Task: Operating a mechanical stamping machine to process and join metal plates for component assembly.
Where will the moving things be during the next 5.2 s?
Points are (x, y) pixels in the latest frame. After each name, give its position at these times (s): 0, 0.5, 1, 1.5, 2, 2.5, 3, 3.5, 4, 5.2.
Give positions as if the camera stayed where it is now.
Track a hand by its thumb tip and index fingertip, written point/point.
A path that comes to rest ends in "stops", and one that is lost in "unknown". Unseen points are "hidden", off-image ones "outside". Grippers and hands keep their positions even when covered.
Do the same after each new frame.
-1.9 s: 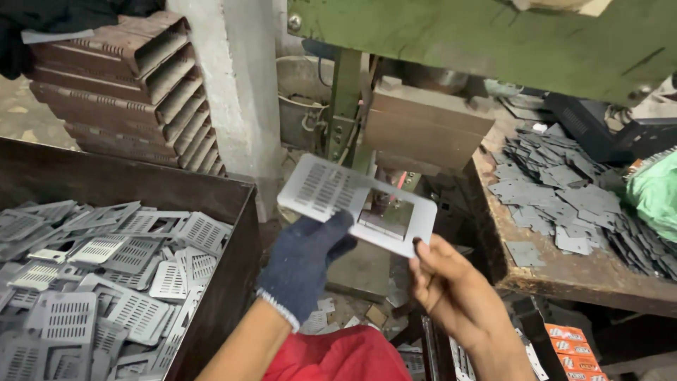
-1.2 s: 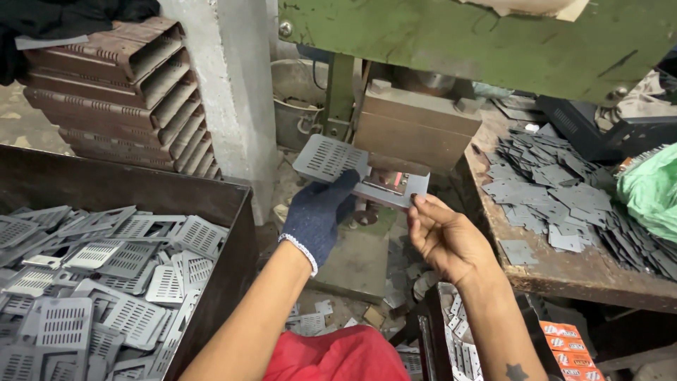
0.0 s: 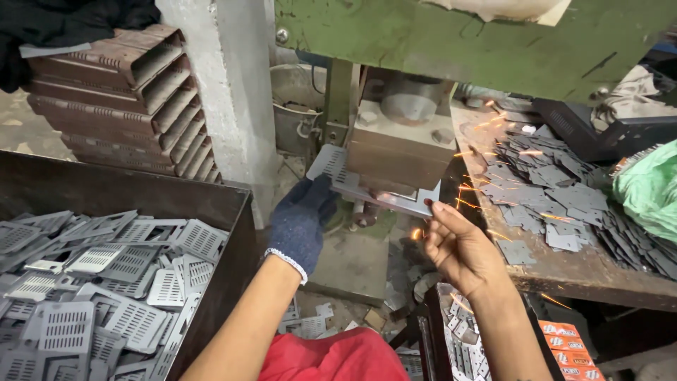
slotted grey metal panel: (368, 187) (359, 176) (344, 177) (290, 304) (303, 320) (318, 338) (345, 299) (353, 300) (359, 301) (358, 312)
small flat metal cover plate: hidden hidden hidden hidden (568, 251) (499, 258) (344, 317) (347, 321) (350, 324) (349, 333)
left hand: (324, 185)/(322, 180) (311, 196)/(316, 175) (301, 174)/(306, 175) (256, 280)/(263, 272) unknown
right hand: (438, 208)/(437, 208) (424, 204)/(421, 203) (423, 222)/(418, 230) (522, 264)/(539, 266) (517, 270)/(547, 258) (469, 267)/(492, 243) (353, 350)/(373, 300) (381, 315)/(383, 296) (381, 316)/(376, 301) (378, 321)/(371, 303)

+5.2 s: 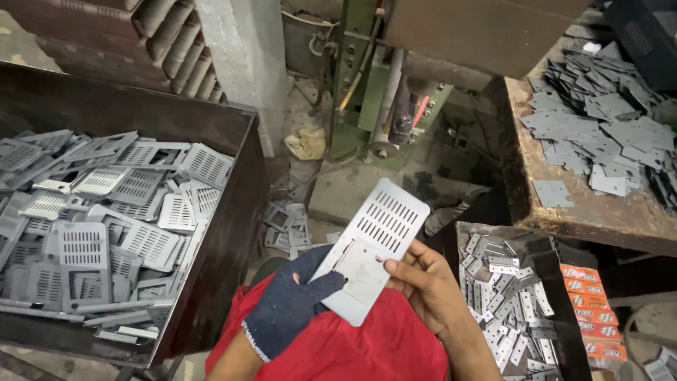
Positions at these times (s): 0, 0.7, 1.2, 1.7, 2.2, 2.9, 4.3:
slotted grey metal panel: (370, 250) (370, 250) (372, 248) (373, 247) (401, 233) (423, 218) (422, 125)
small flat metal cover plate: (360, 271) (359, 270) (361, 267) (362, 266) (391, 255) (411, 241) (419, 142)
left hand: (339, 277)/(348, 251) (336, 279)/(348, 252) (335, 277)/(347, 254) (338, 277)/(348, 254) (367, 264)/(381, 248) (389, 245)/(405, 237) (390, 156)/(385, 125)
right hand: (392, 260)/(384, 241) (392, 263)/(386, 244) (393, 260)/(388, 242) (394, 260)/(390, 241) (426, 245)/(419, 221) (451, 234)/(443, 206) (460, 124)/(459, 116)

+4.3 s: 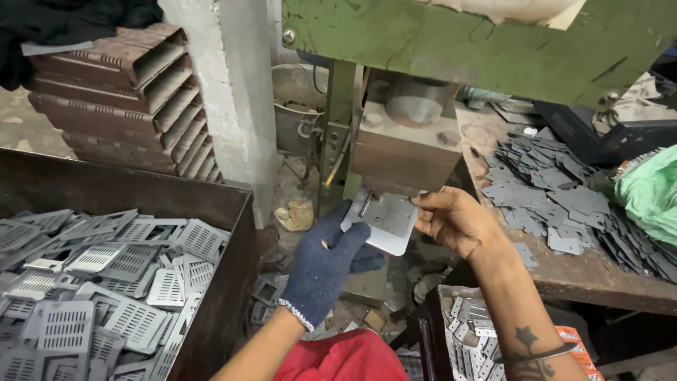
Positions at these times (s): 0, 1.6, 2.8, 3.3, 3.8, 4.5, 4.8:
small flat metal cover plate: (386, 215) (395, 201) hidden hidden hidden hidden hidden
slotted grey metal panel: hidden hidden hidden hidden (219, 288) (333, 320) (331, 335)
left hand: (360, 228)/(357, 202) (372, 209)/(367, 184) (192, 311)/(186, 301) (192, 336)/(189, 332) (211, 300)/(215, 284) (321, 317)/(327, 306) (325, 345)/(325, 325)
right hand: (420, 198)/(419, 192) (436, 183)/(432, 173) unknown

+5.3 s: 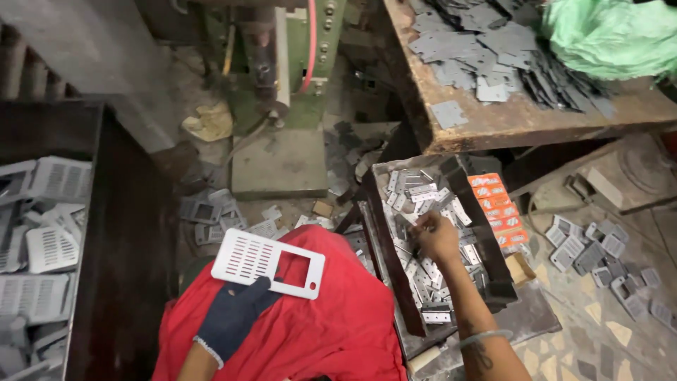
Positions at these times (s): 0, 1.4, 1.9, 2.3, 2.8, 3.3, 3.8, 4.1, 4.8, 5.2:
slotted grey metal panel: (269, 265) (266, 264) (262, 263) (254, 259) (251, 258) (251, 257) (242, 243) (226, 187) (224, 46) (222, 53)
small metal hinge: (421, 224) (285, 281) (283, 278) (274, 270) (272, 268) (272, 267) (267, 251) (269, 204) (263, 62) (267, 63)
left hand: (263, 281)/(268, 268) (260, 286)/(269, 278) (257, 284)/(264, 272) (245, 278)/(253, 265) (242, 275)/(247, 260) (244, 277)/(250, 266) (234, 268)/(240, 253) (214, 243)/(226, 226) (214, 61)/(216, 54) (216, 68)/(224, 69)
right hand: (413, 229)/(419, 227) (295, 290)/(297, 282) (298, 284)/(303, 269) (302, 275)/(311, 260) (301, 282)/(299, 275) (301, 279)/(298, 273) (304, 267)/(301, 258) (327, 228)/(321, 217) (320, 70)/(320, 67) (324, 74)/(321, 72)

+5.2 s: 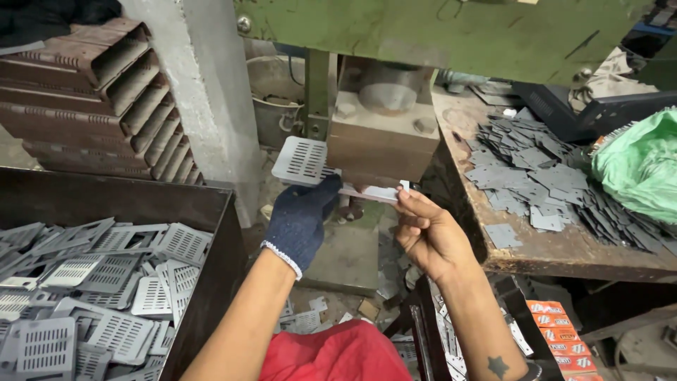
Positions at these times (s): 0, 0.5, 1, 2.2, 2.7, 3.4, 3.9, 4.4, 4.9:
slotted grey metal panel: (336, 174) (344, 175) (351, 181) (325, 166) (330, 232) (336, 316) (340, 321) stops
small metal hinge: (367, 183) (369, 184) hidden hidden hidden (321, 332) stops
small flat metal cover plate: (502, 235) (502, 235) (502, 235) (502, 235) (509, 233) (357, 322) (336, 339) stops
left hand: (330, 183)/(334, 183) (318, 187)/(321, 177) (322, 179)/(322, 188) (296, 182)/(301, 170) unknown
right hand: (407, 195)/(405, 193) (411, 194)/(409, 193) (424, 196)/(419, 196) (455, 235)/(454, 238) (503, 239)/(539, 246) (378, 316)/(382, 303) (358, 336)/(364, 325) (364, 336)/(365, 328) (365, 337)/(365, 329)

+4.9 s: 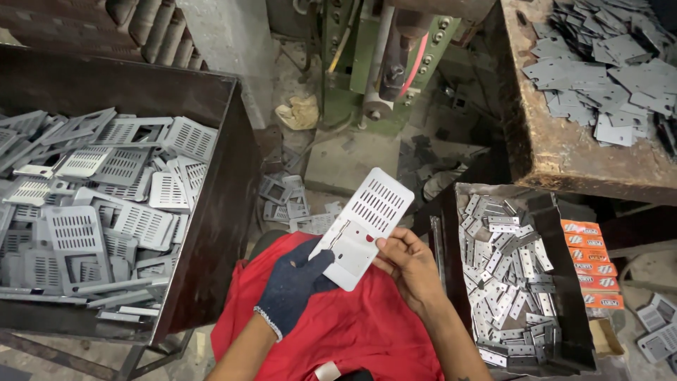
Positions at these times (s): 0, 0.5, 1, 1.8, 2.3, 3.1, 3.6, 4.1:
slotted grey metal panel: (362, 229) (362, 230) (371, 226) (432, 112) (414, 84) (419, 82) (415, 76) (421, 75)
small metal hinge: (340, 235) (340, 236) (347, 230) (398, 101) (378, 82) (381, 78) (382, 76) hidden
small flat metal cover plate: (354, 247) (355, 247) (361, 243) (428, 120) (413, 94) (422, 90) (417, 84) (428, 79)
left hand: (328, 255)/(336, 240) (328, 255)/(336, 243) (332, 249)/(342, 236) (387, 129)/(397, 121) (366, 97)/(376, 90) (379, 89)/(388, 84) (372, 98)/(370, 76) (378, 89)/(378, 70)
right hand: (383, 242)/(383, 235) (383, 243)/(383, 235) (392, 241)/(392, 233) (466, 117)/(458, 91) (447, 82)/(448, 77) (459, 71)/(458, 64) (460, 69)/(458, 66) (471, 58)/(468, 56)

